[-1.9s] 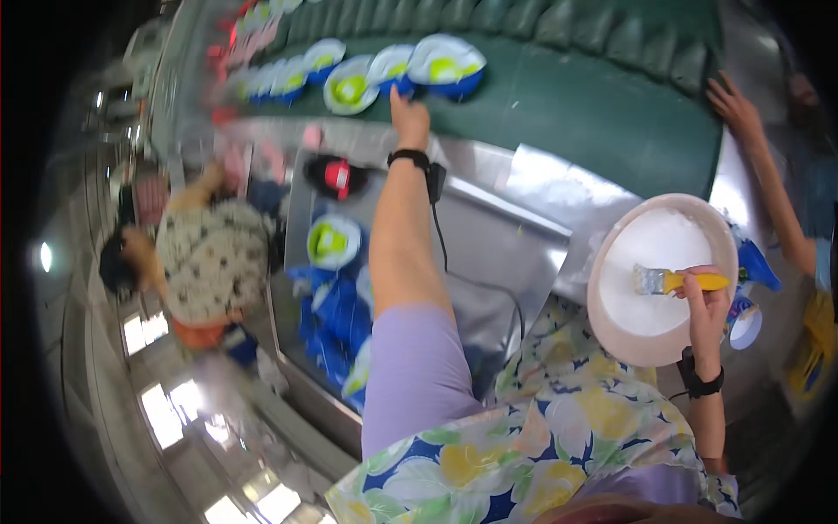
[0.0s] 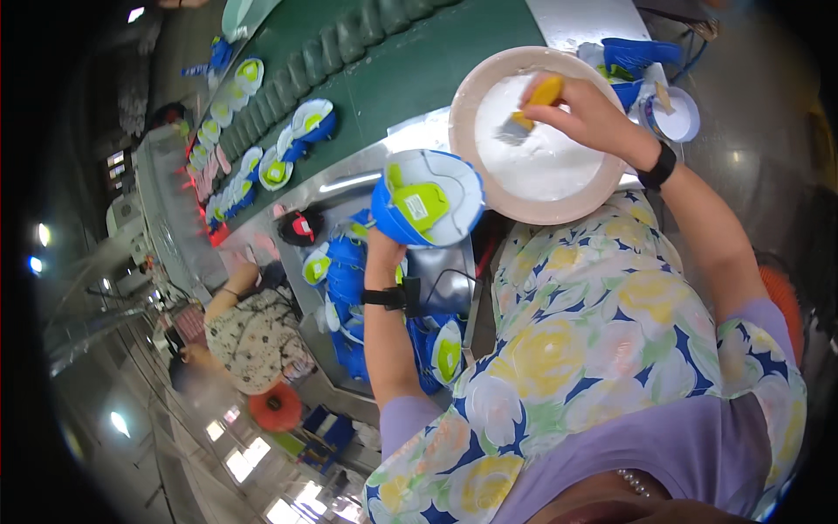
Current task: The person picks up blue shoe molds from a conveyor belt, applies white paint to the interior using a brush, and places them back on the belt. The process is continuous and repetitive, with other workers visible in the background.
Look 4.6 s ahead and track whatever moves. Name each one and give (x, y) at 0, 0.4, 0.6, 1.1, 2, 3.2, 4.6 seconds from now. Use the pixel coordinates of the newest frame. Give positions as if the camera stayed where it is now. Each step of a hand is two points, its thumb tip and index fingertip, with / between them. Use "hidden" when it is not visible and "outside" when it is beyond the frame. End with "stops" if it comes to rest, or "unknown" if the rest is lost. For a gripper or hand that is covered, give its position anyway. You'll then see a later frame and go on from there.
yellow-handled paintbrush: (532, 107) (539, 85) (541, 117) (525, 125) (535, 93) (526, 145) (533, 113)
blue shoe upper with green tongue: (427, 199) (445, 156) (440, 142) (464, 195) (390, 137) (314, 116) (314, 116)
blue shoe upper with green tongue: hidden hidden hidden hidden (427, 221) (435, 204) (446, 140)
left hand: (395, 198)/(397, 183) (416, 168)/(410, 148) (410, 164)/(402, 144) (444, 170)/(465, 155) (365, 149)/(366, 136) (454, 242)/(443, 229) (427, 165)/(417, 143)
right hand: (534, 121)/(534, 114) (526, 87)/(539, 81) (529, 112)/(540, 119) (523, 143)/(517, 126) (535, 93)/(540, 88) (519, 156)/(525, 150) (522, 113)/(528, 115)

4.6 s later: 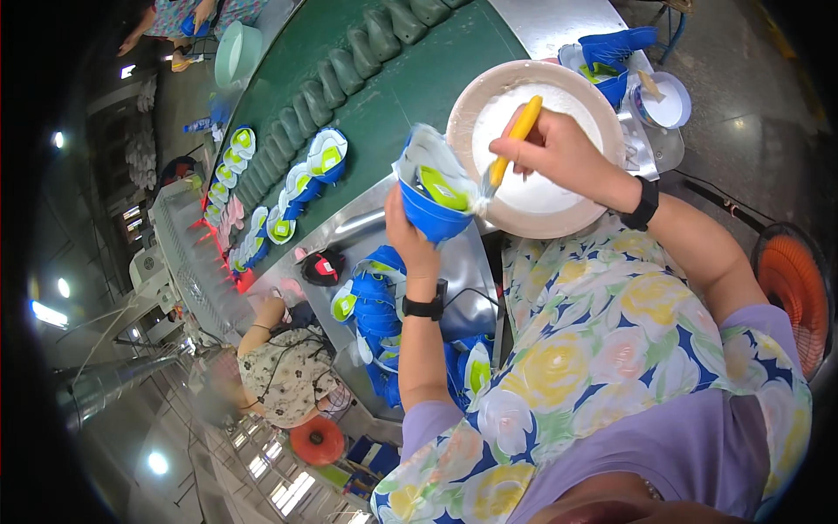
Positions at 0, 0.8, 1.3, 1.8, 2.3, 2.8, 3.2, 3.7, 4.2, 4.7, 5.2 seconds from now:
yellow-handled paintbrush: (509, 145) (493, 127) (522, 111) (540, 114) (500, 171) (530, 150) (522, 175) (538, 137) (508, 97) (508, 149) (469, 167)
blue shoe upper with green tongue: (436, 183) (471, 205) (364, 155) (329, 162) (325, 169) stops
blue shoe upper with green tongue: hidden hidden hidden hidden (383, 256) (445, 229) (430, 209) (408, 208) (443, 182) (436, 181) (487, 227)
left hand: (425, 206)/(412, 187) (422, 203)/(444, 187) (368, 171)/(363, 162) (337, 189)/(319, 179) (408, 236)/(396, 235) (447, 262)/(439, 252) (440, 238)/(430, 219) (400, 210)/(387, 191) (419, 191)/(407, 169) (417, 195)/(392, 177) (445, 207)/(472, 187)
right hand: (498, 149)/(506, 147) (490, 145)/(489, 130) (526, 104)/(527, 101) (539, 103)/(541, 102) (501, 173)/(505, 167) (524, 159)/(529, 153) (522, 183)/(524, 174) (533, 142)/(537, 134) (497, 112)/(506, 97) (496, 143)/(512, 146) (476, 181)/(469, 165)

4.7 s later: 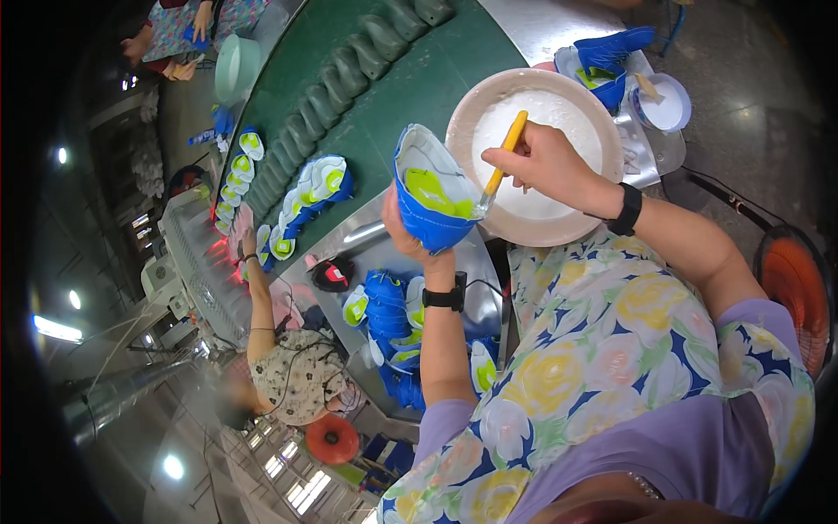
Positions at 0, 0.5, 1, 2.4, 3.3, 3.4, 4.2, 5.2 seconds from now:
yellow-handled paintbrush: (503, 160) (462, 182) (470, 135) (525, 150) (511, 203) (513, 204) (536, 155) (527, 150)
blue shoe upper with green tongue: (436, 190) (487, 233) (466, 209) (324, 172) stops
blue shoe upper with green tongue: hidden hidden hidden (386, 299) (404, 259) (401, 257) (378, 267) (416, 258)
left hand: (417, 205)/(393, 188) (445, 216)/(471, 194) (421, 200)/(439, 179) (428, 275)/(398, 273) (456, 269)/(451, 246) (450, 267)/(445, 246) (366, 285)/(357, 272) (400, 264)/(397, 251)
right hand: (490, 156)/(507, 156) (469, 196)/(462, 180) (468, 144)/(475, 129) (522, 145)/(526, 141) (509, 207)/(509, 195) (514, 208)/(513, 197) (530, 165)/(536, 153) (526, 164)/(526, 152)

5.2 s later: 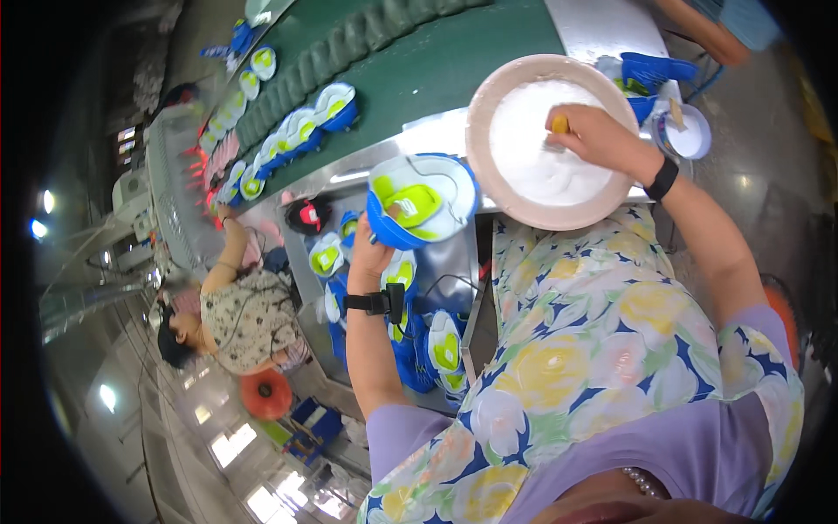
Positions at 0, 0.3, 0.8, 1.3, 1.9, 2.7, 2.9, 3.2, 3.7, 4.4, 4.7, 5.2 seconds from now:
yellow-handled paintbrush: (558, 130) (545, 102) (562, 119) (554, 115) (564, 119) (568, 154) (569, 158) (557, 153) (536, 165) (561, 103) (581, 118) (580, 120)
blue shoe upper with green tongue: (422, 199) (490, 174) (505, 140) (492, 183) (519, 183) (351, 92) (346, 101) stops
blue shoe upper with green tongue: hidden hidden hidden hidden hidden (408, 206) (408, 206) (408, 206) (433, 208) (484, 167) (513, 132) (501, 153)
left hand: (391, 211)/(391, 197) (447, 174)/(449, 162) (457, 164)/(447, 142) (448, 170)/(463, 160) (470, 174)/(483, 164) (358, 112)/(341, 108) (363, 135)/(339, 131) (397, 208)/(390, 200) (454, 250)/(450, 231) (444, 166)/(445, 149) (468, 143)/(458, 125) (457, 150)/(467, 144)
right hand: (553, 142)/(556, 132) (545, 110)/(546, 99) (554, 111)/(564, 118) (549, 126)/(549, 112) (558, 134)/(557, 119) (568, 151)/(572, 149) (573, 152)/(578, 150) (557, 150)/(561, 145) (531, 173)/(536, 165) (560, 110)/(563, 101) (573, 111)/(583, 117) (578, 128)/(579, 118)

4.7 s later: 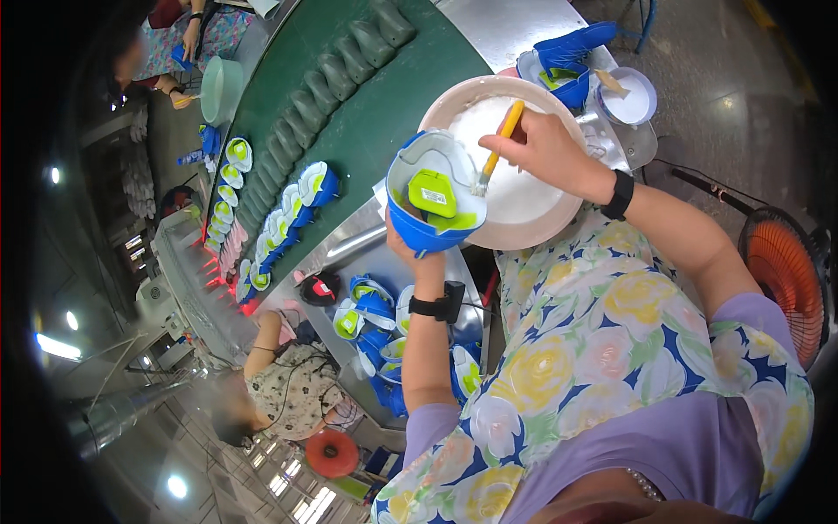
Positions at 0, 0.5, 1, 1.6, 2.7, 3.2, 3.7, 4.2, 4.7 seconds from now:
yellow-handled paintbrush: (499, 144) (492, 152) (477, 162) (484, 150) (513, 141) (521, 144) (518, 150) (513, 172) (482, 200)
blue shoe upper with green tongue: (433, 193) (440, 205) (461, 220) (406, 216) (344, 169) (322, 180) (310, 190) stops
blue shoe upper with green tongue: hidden hidden hidden hidden (374, 306) (375, 310) (377, 313) (389, 262) (412, 262)
left hand: (415, 202)/(402, 188) (414, 207)/(423, 197) (423, 219)/(446, 206) (383, 223)/(393, 206) (349, 178)/(349, 173) (339, 195)/(326, 192) (379, 291)/(361, 299) (395, 285)/(389, 281) (438, 284)/(431, 257)
right hand: (486, 144)/(503, 140) (491, 161)/(491, 149) (477, 181)/(479, 167) (482, 150)/(487, 141) (513, 127)/(516, 126) (521, 130)/(525, 130) (520, 135)/(522, 134) (513, 167)/(516, 160) (484, 209)/(485, 197)

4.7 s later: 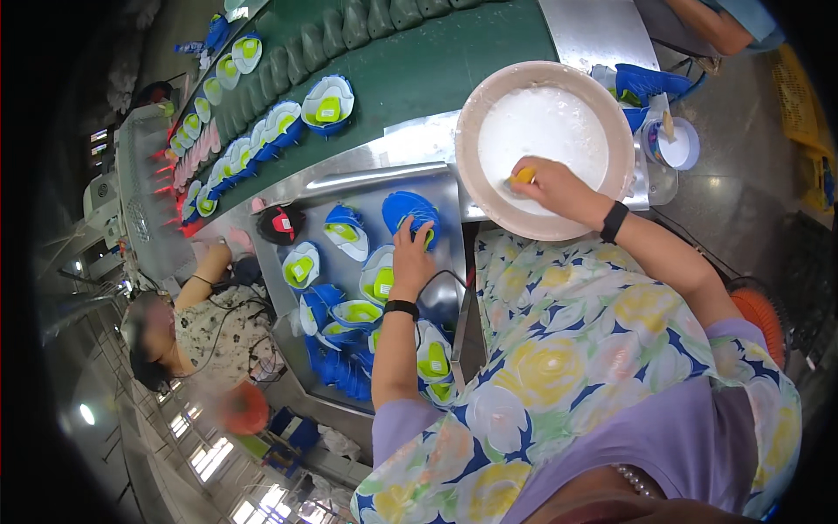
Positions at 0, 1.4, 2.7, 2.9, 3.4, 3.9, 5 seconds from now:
yellow-handled paintbrush: (521, 178) (545, 143) (538, 120) (546, 125) (558, 145) (572, 143) (528, 190)
blue shoe upper with green tongue: (410, 219) (474, 142) (423, 154) (355, 121) (341, 103) (318, 109) (318, 109)
blue shoe upper with green tongue: (346, 231) (346, 231) (346, 231) (346, 231) (346, 231) (346, 231) (413, 220)
left hand: (423, 252)/(428, 221) (426, 155)/(413, 129) (385, 157)/(391, 146) (361, 141)/(352, 130) (344, 133)/(332, 124) (358, 244)/(339, 234) (403, 214)/(393, 198)
right hand: (521, 187)/(524, 177) (539, 135)/(545, 141) (534, 120)/(541, 116) (549, 118)/(552, 117) (560, 135)/(562, 133) (573, 133)/(574, 133) (528, 195)/(528, 185)

